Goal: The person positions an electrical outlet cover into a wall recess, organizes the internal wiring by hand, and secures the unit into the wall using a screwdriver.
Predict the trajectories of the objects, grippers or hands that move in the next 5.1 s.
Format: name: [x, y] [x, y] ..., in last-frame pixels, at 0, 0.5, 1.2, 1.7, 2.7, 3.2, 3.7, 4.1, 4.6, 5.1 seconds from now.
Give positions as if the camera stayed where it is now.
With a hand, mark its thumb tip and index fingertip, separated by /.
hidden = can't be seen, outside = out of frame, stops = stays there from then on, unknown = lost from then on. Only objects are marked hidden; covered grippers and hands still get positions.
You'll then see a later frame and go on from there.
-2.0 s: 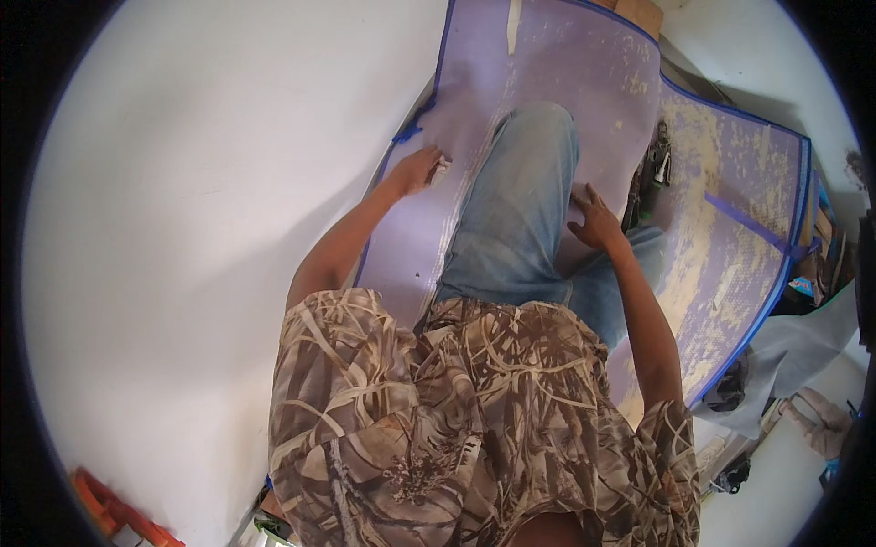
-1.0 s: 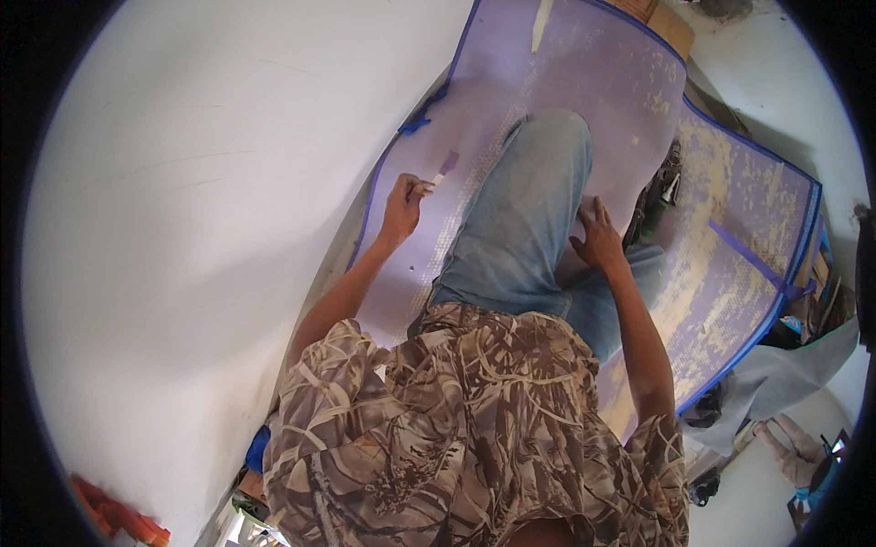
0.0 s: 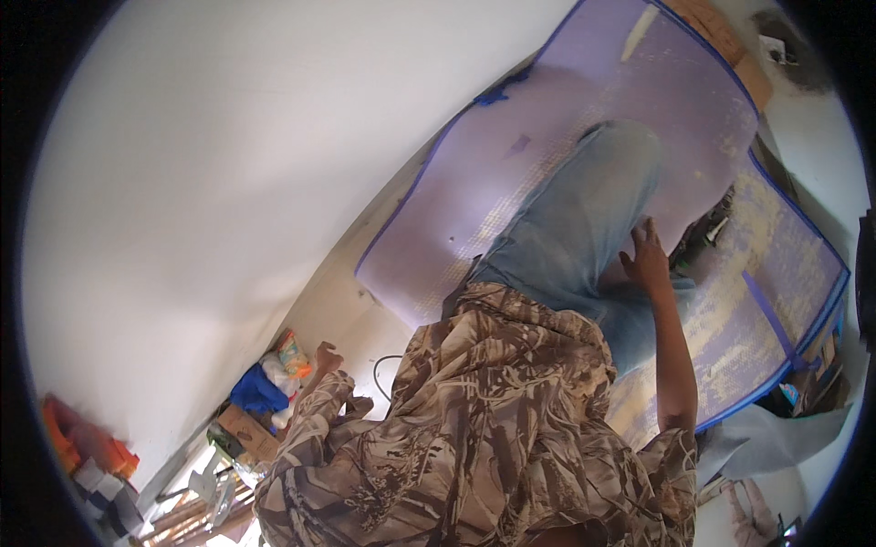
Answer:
left hand: [339, 381]/[341, 381] [371, 294]/[368, 291] [436, 267]/[435, 262] [564, 129]/[559, 134] [530, 161]/[525, 162] [539, 142]/[529, 119] [585, 174]/[580, 128] [600, 153]/[594, 107] [702, 29]/[698, 42] [731, 23]/[741, 42]
right hand: [626, 257]/[637, 225] [629, 257]/[642, 223] [663, 359]/[668, 352] [709, 296]/[695, 288] [579, 367]/[586, 363] [619, 345]/[620, 344] [676, 276]/[677, 273] [678, 278]/[678, 277] [680, 274]/[677, 274] [785, 100]/[781, 102]

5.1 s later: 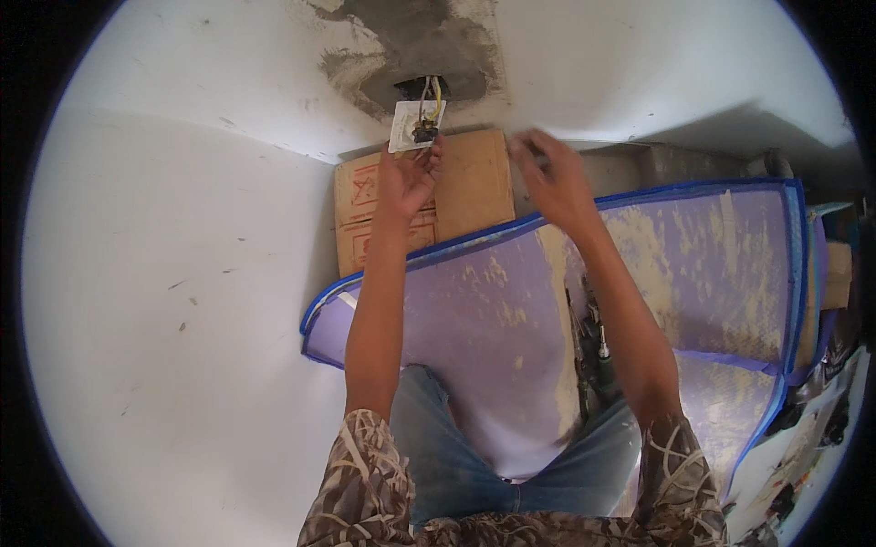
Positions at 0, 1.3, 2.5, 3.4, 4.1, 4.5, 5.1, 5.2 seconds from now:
white electrical outlet: [416, 126] [397, 128] [425, 135] [419, 128] [413, 133] [420, 131] stops
bundle of electrical wires: [431, 92] [428, 92] [434, 93] [424, 94] [420, 98] [428, 99] [419, 91] [413, 94]
left hand: [393, 135]/[428, 130] [425, 158]/[372, 136] [448, 156]/[408, 139] [453, 144]/[394, 121] [408, 121]/[404, 124] [415, 119]/[400, 125] [414, 119]/[413, 127] [416, 121]/[420, 129]
right hand: [520, 148]/[525, 148] [434, 97]/[435, 109] [445, 92]/[439, 110] [439, 86]/[425, 94] [433, 103]/[448, 110] [446, 107]/[465, 123] [458, 123]/[445, 97] [467, 132]/[428, 92]

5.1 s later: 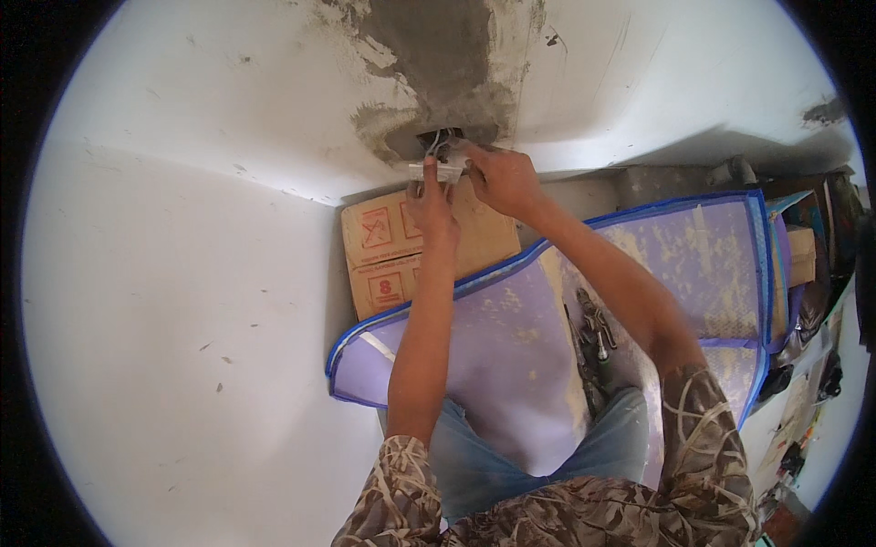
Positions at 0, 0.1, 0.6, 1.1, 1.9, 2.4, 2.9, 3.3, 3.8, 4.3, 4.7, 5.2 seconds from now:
left hand: [429, 161]/[423, 166] [431, 163]/[430, 168] [433, 158]/[441, 165] [424, 163]/[439, 168] [423, 161]/[437, 166] [428, 149]/[445, 159] [426, 159]/[440, 164] [416, 166]/[437, 164] [430, 277]/[409, 249] [419, 268]/[415, 242] [395, 257]/[388, 243] [417, 163]/[426, 163]
right hand: [472, 165]/[460, 140] [482, 173]/[445, 136] [490, 162]/[448, 131] [491, 169]/[447, 137] [491, 166]/[447, 134] [497, 170]/[453, 132] [496, 182]/[457, 140] [513, 198]/[497, 157] [481, 290]/[490, 256] [474, 294]/[484, 260] [478, 289]/[491, 256] [498, 260]/[502, 229]

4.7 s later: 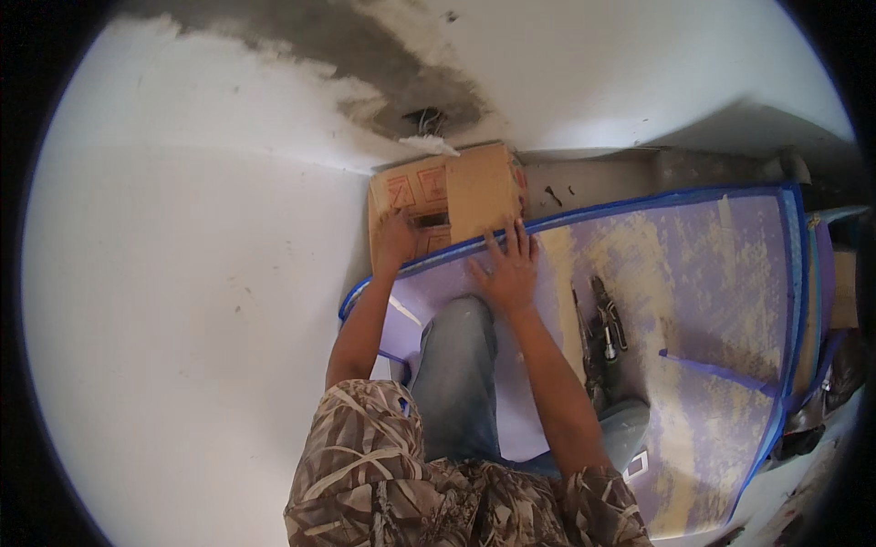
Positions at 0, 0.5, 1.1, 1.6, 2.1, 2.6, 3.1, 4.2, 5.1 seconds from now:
white electrical outlet: [430, 145] [430, 145] [430, 144] [420, 144] [405, 139] [409, 142] [400, 144] [399, 133] [404, 132]
left hand: [412, 224]/[408, 211] [418, 138]/[436, 138] [423, 146]/[447, 138] [424, 149]/[442, 142] [427, 149]/[438, 141] [424, 150]/[419, 140] [420, 144]/[420, 133] [420, 129]/[430, 139] [396, 118]/[427, 119]
right hand: [472, 260]/[488, 229] [491, 233]/[495, 203] [491, 138]/[444, 110] [486, 135]/[444, 107] [445, 126]/[456, 123] [455, 123]/[465, 119] [447, 133]/[453, 121] [453, 121]/[481, 134] [450, 117]/[481, 129]

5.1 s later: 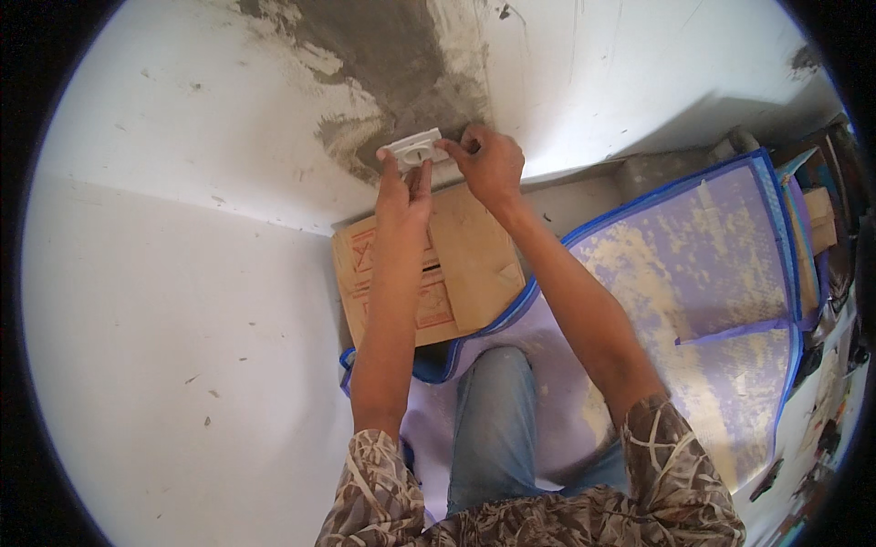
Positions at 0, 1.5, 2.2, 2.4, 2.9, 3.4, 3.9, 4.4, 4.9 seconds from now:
white electrical outlet: [415, 150] [447, 135] stops
green-handled screwdriver: [630, 361] [630, 361] [630, 361] [630, 361] [625, 342] [678, 379] [678, 388] [668, 385] [656, 374]
small metal screw: hidden hidden [643, 464] [666, 455] hidden hidden hidden hidden hidden
left hand: [377, 149]/[404, 153] [607, 306]/[603, 298] [622, 377]/[624, 371] [632, 346]/[638, 337] [613, 338]/[621, 331] [621, 345]/[623, 341] [618, 356]/[615, 355] [630, 358]/[633, 347] [606, 335]/[608, 336]
right hand: [442, 143]/[474, 154] [648, 471]/[663, 451] [640, 475]/[646, 471] [662, 461]/[666, 456] [626, 355]/[631, 348] [674, 402]/[674, 389] [675, 411]/[676, 398] [669, 408]/[673, 390] [656, 390]/[669, 371]

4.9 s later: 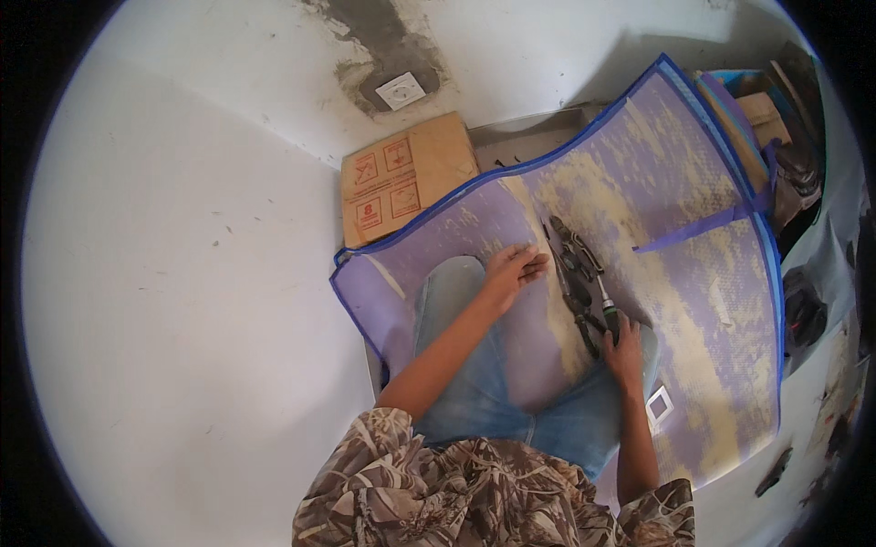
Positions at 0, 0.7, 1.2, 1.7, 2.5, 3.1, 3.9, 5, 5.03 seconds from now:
green-handled screwdriver: [609, 312] [587, 308] stops
small metal screw: hidden [479, 170] [443, 130] [418, 114] [412, 109] [416, 110] hidden hidden hidden
left hand: [535, 249]/[540, 253] [398, 121]/[415, 130] [381, 99]/[404, 113] [377, 106]/[397, 118] [381, 100]/[395, 111] [380, 103]/[400, 115] [384, 105]/[398, 111] [376, 103]/[397, 118] [376, 104]/[398, 118]
right hand: [609, 325]/[621, 305] [487, 178]/[489, 175] [443, 136]/[446, 134] [421, 122]/[422, 122] [415, 115]/[418, 114] [417, 115]/[420, 116] [411, 112]/[415, 112] [409, 120]/[410, 117] [408, 120]/[410, 117]

